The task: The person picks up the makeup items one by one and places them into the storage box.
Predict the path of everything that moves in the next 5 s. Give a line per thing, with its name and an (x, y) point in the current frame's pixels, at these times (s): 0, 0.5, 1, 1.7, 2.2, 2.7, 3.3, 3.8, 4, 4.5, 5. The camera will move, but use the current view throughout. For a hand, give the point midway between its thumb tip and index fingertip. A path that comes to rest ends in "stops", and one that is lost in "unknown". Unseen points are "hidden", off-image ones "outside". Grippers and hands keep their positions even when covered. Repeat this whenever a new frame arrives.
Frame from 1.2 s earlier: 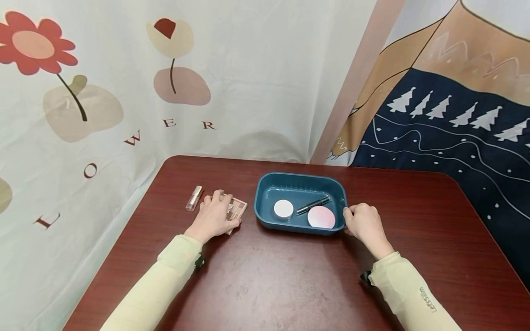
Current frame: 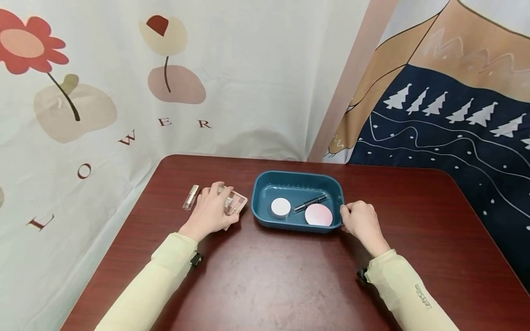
square eyeshadow palette: (229, 206) (231, 199) (240, 195) (256, 194) (271, 195) (280, 195) (284, 196) (289, 199) stops
left hand: (227, 201) (229, 195) (238, 193) (255, 193) (269, 195) (279, 194) (285, 193) (290, 197) (291, 199) stops

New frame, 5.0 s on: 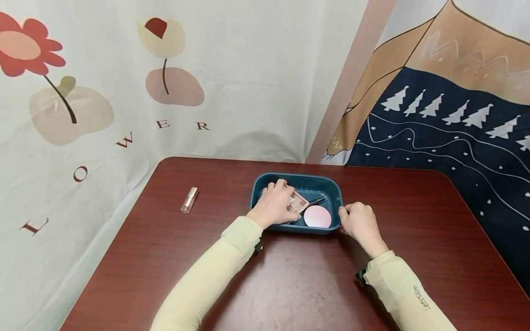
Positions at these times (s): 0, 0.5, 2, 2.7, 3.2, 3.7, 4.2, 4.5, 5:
left hand: (291, 204) (284, 196) (225, 187) (207, 192) (202, 195) (198, 197) (197, 197) (197, 197) (203, 193)

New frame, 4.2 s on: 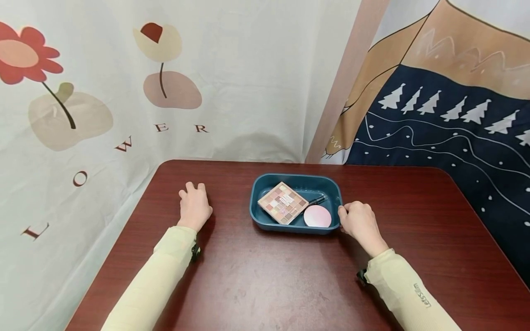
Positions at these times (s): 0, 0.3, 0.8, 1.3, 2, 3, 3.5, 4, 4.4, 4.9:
gold lipstick tube: hidden hidden hidden hidden hidden (262, 190) (274, 194) (284, 203) (294, 209) (302, 216)
left hand: (196, 199) (197, 199) (203, 195) (212, 190) (228, 184) (257, 189) (270, 192) (280, 200) (291, 206) (298, 212)

